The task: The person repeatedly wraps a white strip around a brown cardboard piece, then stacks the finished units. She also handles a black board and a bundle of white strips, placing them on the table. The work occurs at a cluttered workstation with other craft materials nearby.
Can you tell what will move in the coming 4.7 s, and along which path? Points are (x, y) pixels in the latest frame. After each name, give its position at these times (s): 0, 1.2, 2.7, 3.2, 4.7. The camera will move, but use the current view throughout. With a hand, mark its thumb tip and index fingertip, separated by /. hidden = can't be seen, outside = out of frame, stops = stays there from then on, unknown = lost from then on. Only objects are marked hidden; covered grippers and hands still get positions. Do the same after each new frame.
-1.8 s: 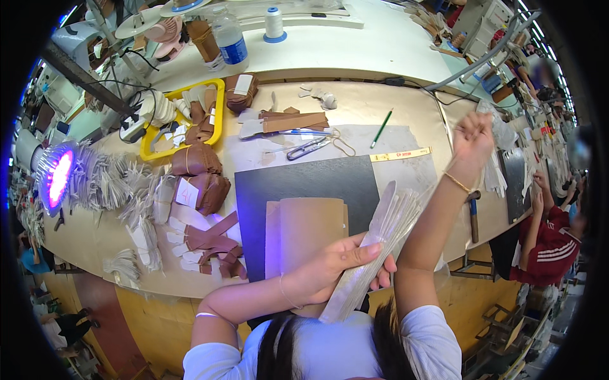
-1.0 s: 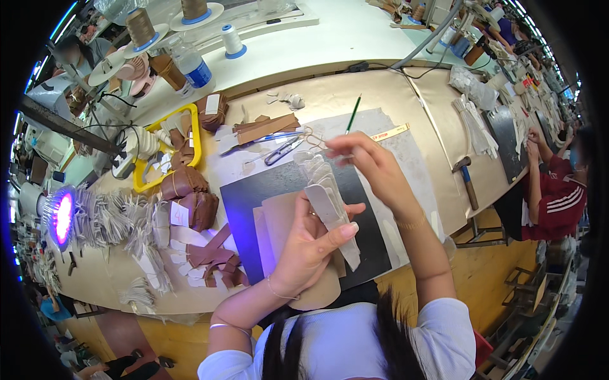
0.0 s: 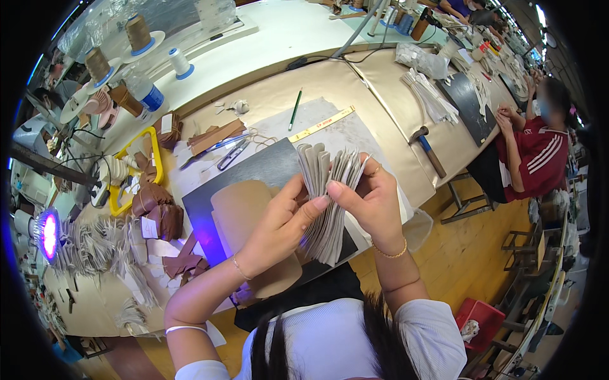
bundle of white strips: (328, 199) (332, 187) (270, 159) (272, 162) (348, 189)
smaller bundle of white strips: hidden hidden (404, 157) (380, 158) (376, 158)
left hand: (324, 199)/(328, 177) (322, 192)/(324, 179) (225, 129)/(242, 117) (232, 132)/(254, 127) (270, 195)/(271, 168)
right hand: (330, 185)/(333, 168) (329, 185)/(334, 166) (361, 163)/(372, 143) (361, 171)/(362, 155) (363, 190)/(364, 188)

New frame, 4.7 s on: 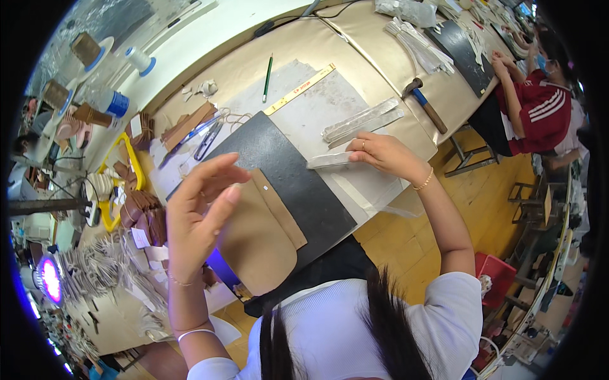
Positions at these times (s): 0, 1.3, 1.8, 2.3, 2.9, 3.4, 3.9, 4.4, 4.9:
bundle of white strips: (333, 161) (317, 166) stops
single white strip: hidden (361, 137) (354, 127) (336, 137) (337, 143) (193, 119) (185, 91) (222, 146) (263, 191)
brown strap with white tab: hidden hidden hidden hidden (186, 132) (186, 132) (180, 132) (256, 157) (231, 230)
left hand: (237, 190)/(234, 157) (158, 176)/(153, 170) (167, 156)/(163, 150) (159, 151)/(161, 153) (170, 148)/(168, 141) (166, 144)/(163, 128) (161, 136)/(164, 136) (148, 142)/(156, 149) (179, 220)/(185, 237)
right hand: (352, 158)/(354, 154) (370, 140)/(360, 132) (369, 133)/(360, 125) (345, 140)/(341, 136) (343, 147)/(339, 143) (192, 131)/(194, 118) (182, 110)/(189, 107) (229, 153)/(231, 147) (230, 220)/(242, 230)

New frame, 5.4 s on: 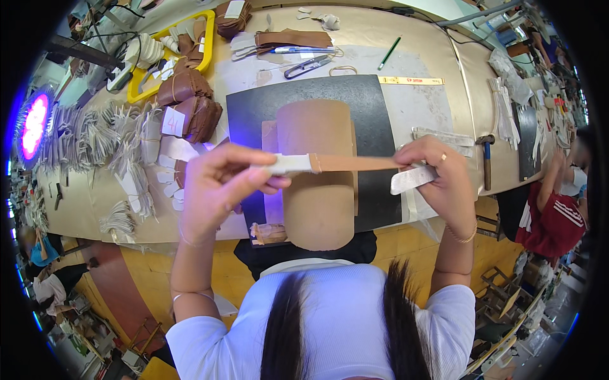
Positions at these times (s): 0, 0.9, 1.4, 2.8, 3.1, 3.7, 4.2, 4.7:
single white strip: (415, 179) (429, 202) (428, 199) (419, 152) (363, 127) stops
brown strap with white tab: (343, 163) (372, 175) (372, 172) (320, 168) (321, 167) (324, 166) (324, 180) (321, 191)
metal thread snips: (306, 66) (306, 66) (306, 66) (306, 66) (306, 66) (306, 66) (362, 75) (420, 160)
left hand: (264, 165)/(269, 153) (276, 205)/(276, 183) (276, 204)/(274, 181) (249, 163)/(248, 169) (249, 168)/(250, 166) (254, 158)/(254, 157) (266, 182)/(253, 160) (281, 212)/(288, 189)
right hand: (403, 164)/(403, 157) (427, 163)/(436, 168) (428, 161)/(437, 165) (422, 123)/(403, 117) (367, 91)/(371, 73) (308, 64)/(299, 58) (367, 72)/(366, 66) (426, 157)/(422, 140)

